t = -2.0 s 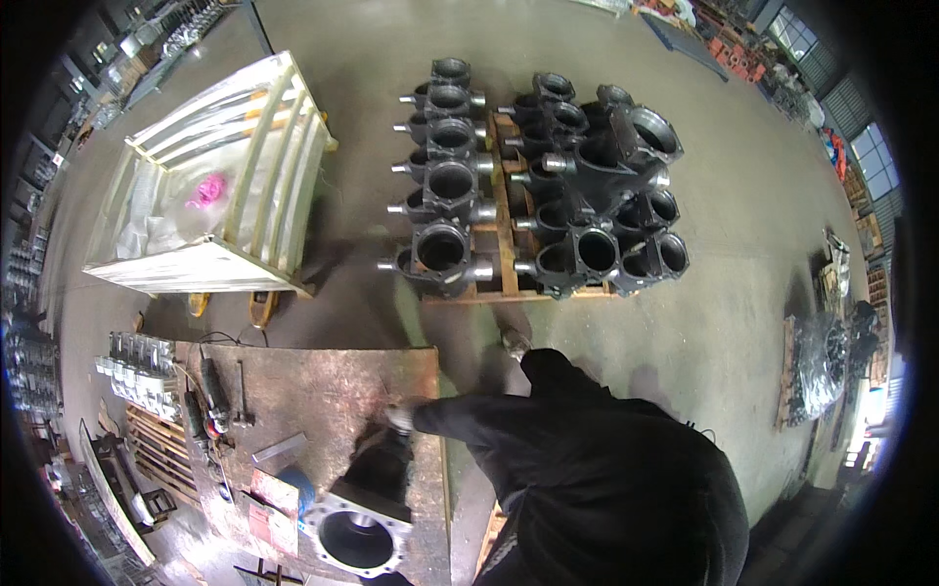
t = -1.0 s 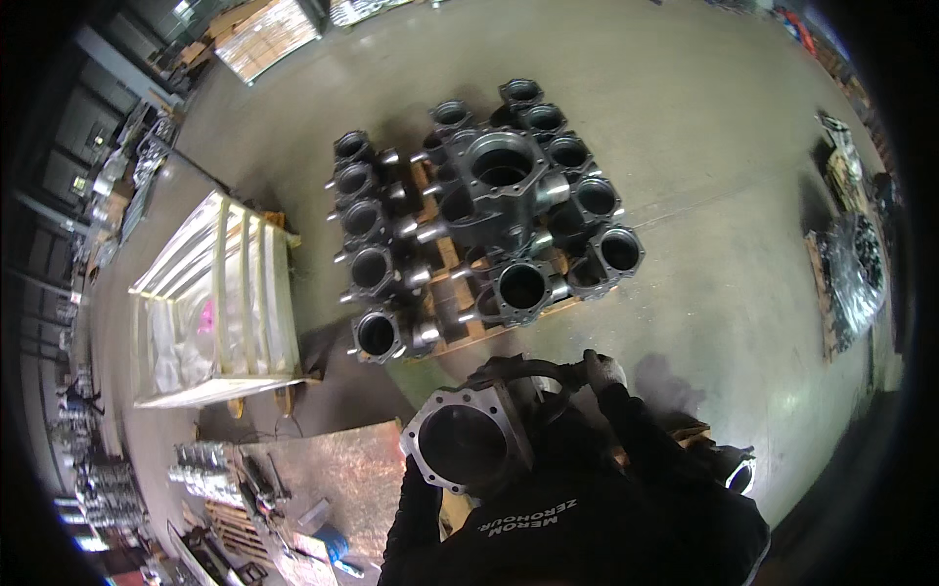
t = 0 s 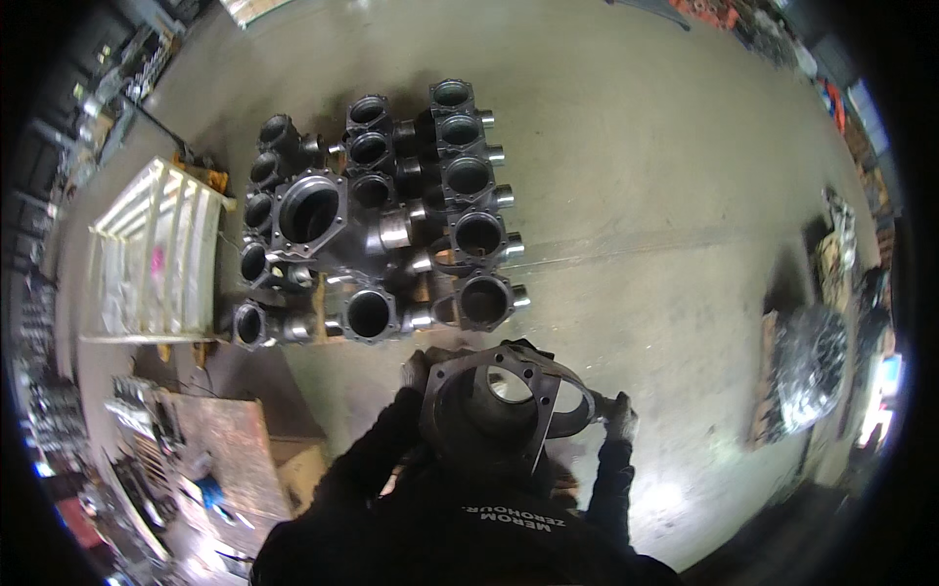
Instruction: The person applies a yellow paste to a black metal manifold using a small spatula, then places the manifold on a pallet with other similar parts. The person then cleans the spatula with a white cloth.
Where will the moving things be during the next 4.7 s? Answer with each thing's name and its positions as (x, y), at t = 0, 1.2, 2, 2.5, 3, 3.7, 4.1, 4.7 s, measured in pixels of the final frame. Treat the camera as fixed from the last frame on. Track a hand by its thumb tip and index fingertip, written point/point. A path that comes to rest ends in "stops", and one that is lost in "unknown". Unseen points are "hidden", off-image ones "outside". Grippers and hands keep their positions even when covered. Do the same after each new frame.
black metal manifold: (499, 407) (628, 135) (591, 66) (547, 52) (401, 86) (339, 113) (342, 110) (352, 113)
left hand: (421, 350)/(428, 360) (535, 207)/(528, 210) (530, 179)/(528, 189) (490, 126)/(489, 135) (338, 153)/(335, 163) (298, 174)/(301, 185) (224, 162)/(217, 171) (672, 206)/(674, 216)
right hand: (622, 393)/(605, 404) (674, 157)/(670, 173) (614, 86)/(618, 102) (612, 88)/(607, 104) (472, 97)/(477, 115) (442, 121)/(445, 134) (433, 145)/(441, 159) (534, 66)/(532, 64)

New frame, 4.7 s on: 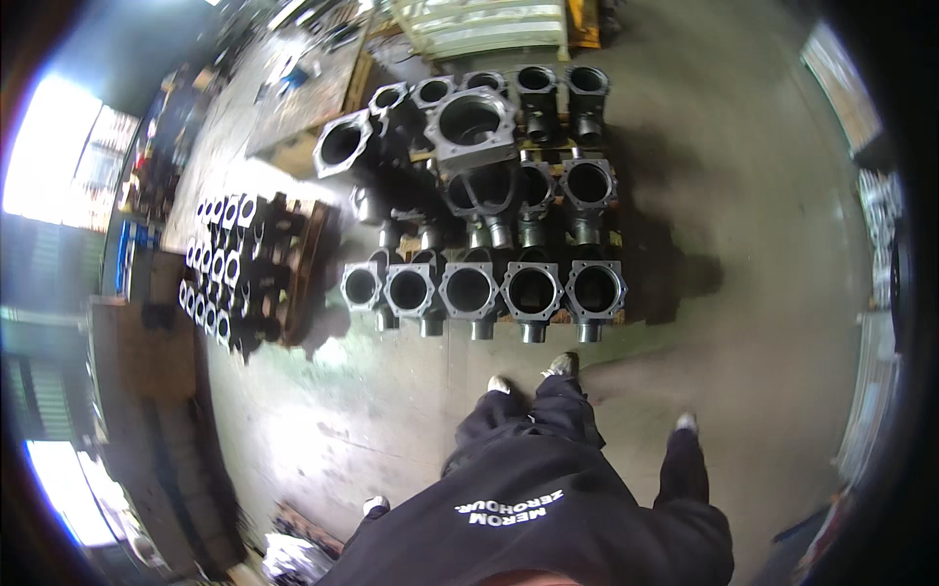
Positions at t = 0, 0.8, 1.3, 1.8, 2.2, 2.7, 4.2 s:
left hand: (389, 480)/(385, 478) (254, 568)/(210, 561) unknown
right hand: (668, 417)/(675, 415) (523, 333)/(531, 310) (580, 351)/(582, 351) (389, 296)/(392, 284) (462, 333)/(463, 316) (371, 231)/(376, 224) (378, 382)/(391, 365)

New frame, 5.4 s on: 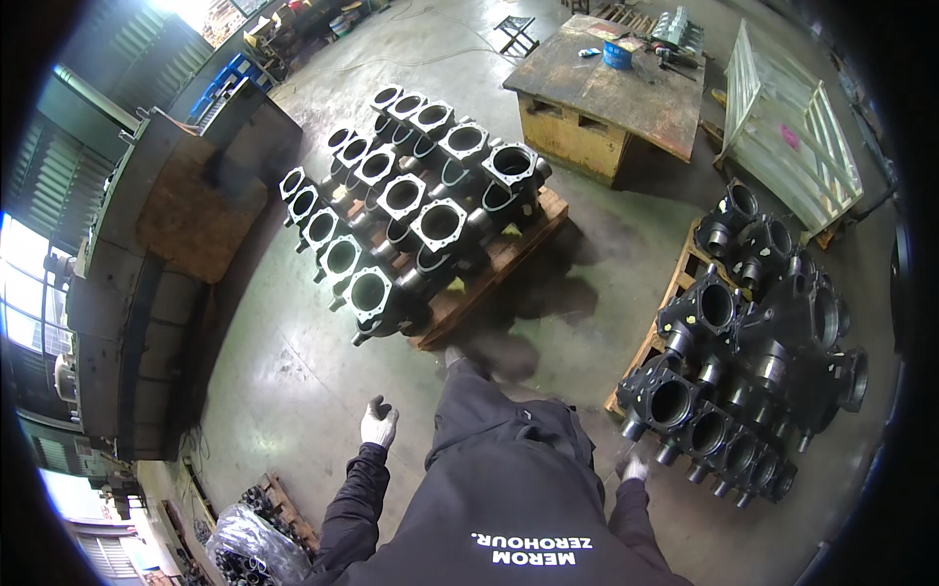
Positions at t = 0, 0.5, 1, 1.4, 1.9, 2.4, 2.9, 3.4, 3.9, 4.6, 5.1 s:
red mixing board with yellow paste: (622, 42) (622, 42) (622, 42) (622, 42) (622, 42) (622, 42) (622, 42) (622, 42) (622, 42) (599, 35) (587, 47)
small spatula: hidden hidden hidden hidden (621, 36) (621, 36) (621, 36) (616, 47) (646, 41) (669, 69) (637, 60)
left hand: (394, 410)/(380, 397) (402, 441)/(393, 429) (468, 320)/(467, 313) (459, 247)/(458, 242) (505, 243)/(505, 241) (544, 192)/(539, 189) (554, 126)/(550, 125) (563, 134)/(554, 138) (587, 67)/(584, 74) (574, 46)/(576, 48) (547, 60)/(559, 63)
right hand: (632, 451)/(636, 451) (624, 452)/(626, 454) (637, 426)/(647, 438) (636, 419)/(641, 420) (645, 382)/(648, 381) (717, 208)/(719, 206) (668, 75)/(665, 70) (620, 48)/(616, 42) (646, 45)/(649, 42) (669, 80)/(677, 76) (646, 65)/(648, 69)

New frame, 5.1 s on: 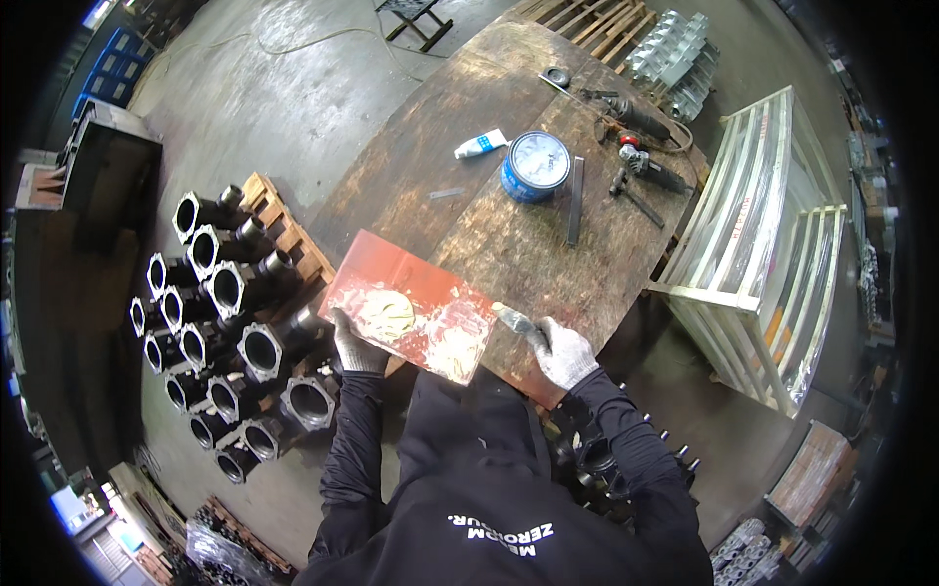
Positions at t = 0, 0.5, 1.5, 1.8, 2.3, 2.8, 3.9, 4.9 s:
red mixing board with yellow paste: (409, 306) (295, 374) (231, 454) (225, 464) (218, 464) (210, 490) (207, 501) (214, 495)
small spatula: (519, 324) (433, 388) (351, 456) (313, 392) (337, 454) (299, 378) (321, 422) (292, 364)
left hand: (333, 308)/(365, 289) (248, 366)/(267, 336) (221, 434)/(226, 404) (217, 443)/(218, 409) (213, 442)/(214, 407) (207, 459)/(207, 422) (203, 471)/(203, 432) (210, 467)/(211, 431)
right hand: (533, 336)/(539, 328) (448, 391)/(459, 382) (364, 456)/(369, 442) (333, 395)/(336, 373) (359, 450)/(357, 434) (319, 383)/(324, 359) (340, 420)/(343, 400) (313, 372)/(320, 345)

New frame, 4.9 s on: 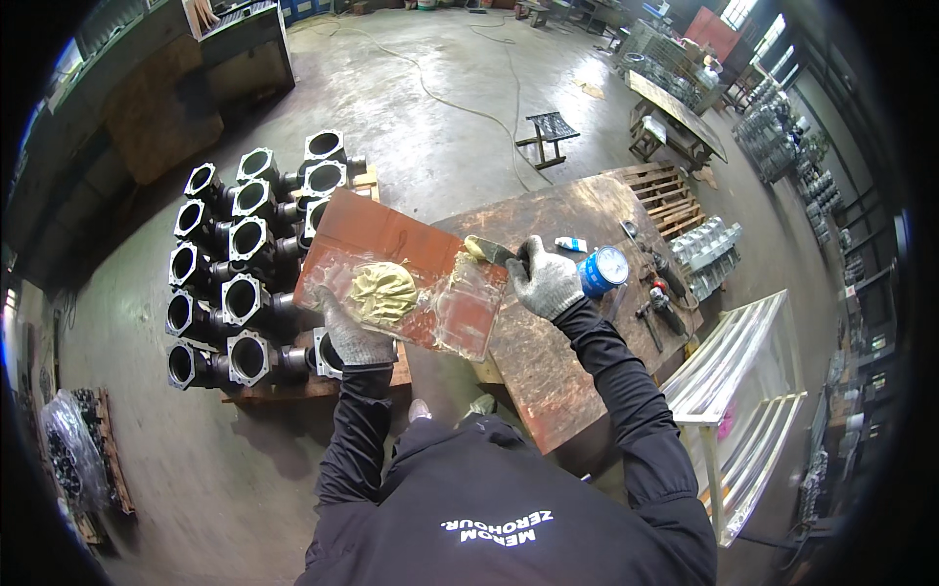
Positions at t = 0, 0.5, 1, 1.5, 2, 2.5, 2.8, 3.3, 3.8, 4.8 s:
red mixing board with yellow paste: (401, 274) (396, 275) (393, 276) (394, 293) (401, 292) (408, 290) (420, 275) (442, 231) (441, 189) (441, 205)
small spatula: (496, 253) (472, 296) (497, 276) (487, 294) (486, 305) (501, 283) (494, 263) (468, 217) (469, 194) (486, 233)
left hand: (313, 288)/(342, 265) (312, 293)/(344, 270) (307, 299)/(330, 273) (313, 309)/(346, 287) unknown
right hand: (511, 265)/(525, 253) (487, 304)/(501, 289) (509, 291)/(524, 283) (501, 310)/(515, 305) (502, 319)/(510, 314) (516, 294)/(523, 285) (510, 271)/(516, 261) (489, 230)/(490, 218) (480, 215)/(467, 188) (504, 265)/(488, 235)

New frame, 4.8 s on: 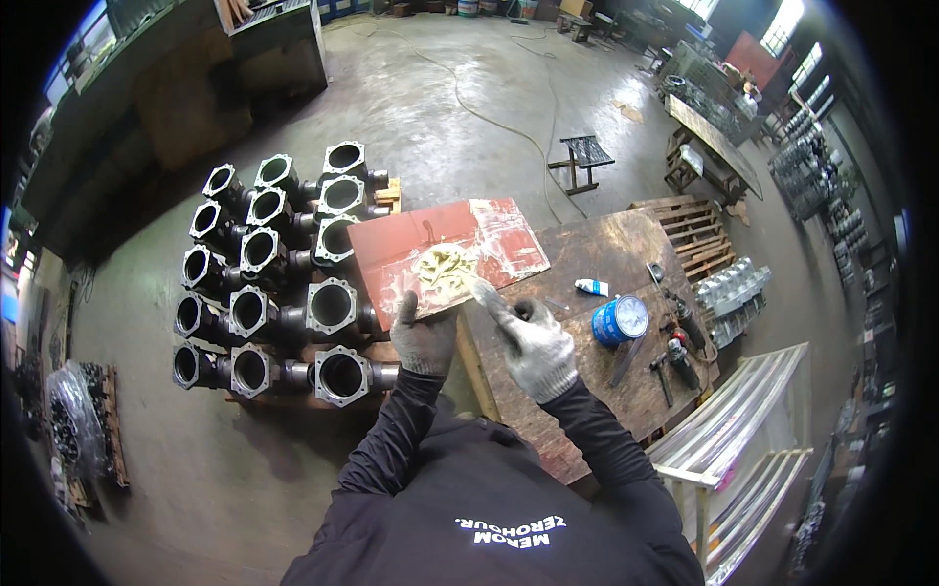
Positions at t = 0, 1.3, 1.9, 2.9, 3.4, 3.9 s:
red mixing board with yellow paste: (448, 259) (489, 153) (506, 136) (527, 135) (547, 149) (563, 159)
small spatula: (491, 300) (573, 198) (562, 207) (543, 175) (563, 181) (608, 200)
left hand: (409, 294)/(428, 271) (444, 159)/(462, 158) (461, 143)/(477, 138) (492, 124)/(506, 133) (517, 131)/(523, 142) (532, 144)/(540, 141)
right hand: (507, 337)/(493, 304) (574, 210)/(577, 216) (562, 221)/(560, 223) (543, 183)/(546, 190) (562, 186)/(566, 193) (608, 206)/(612, 211)

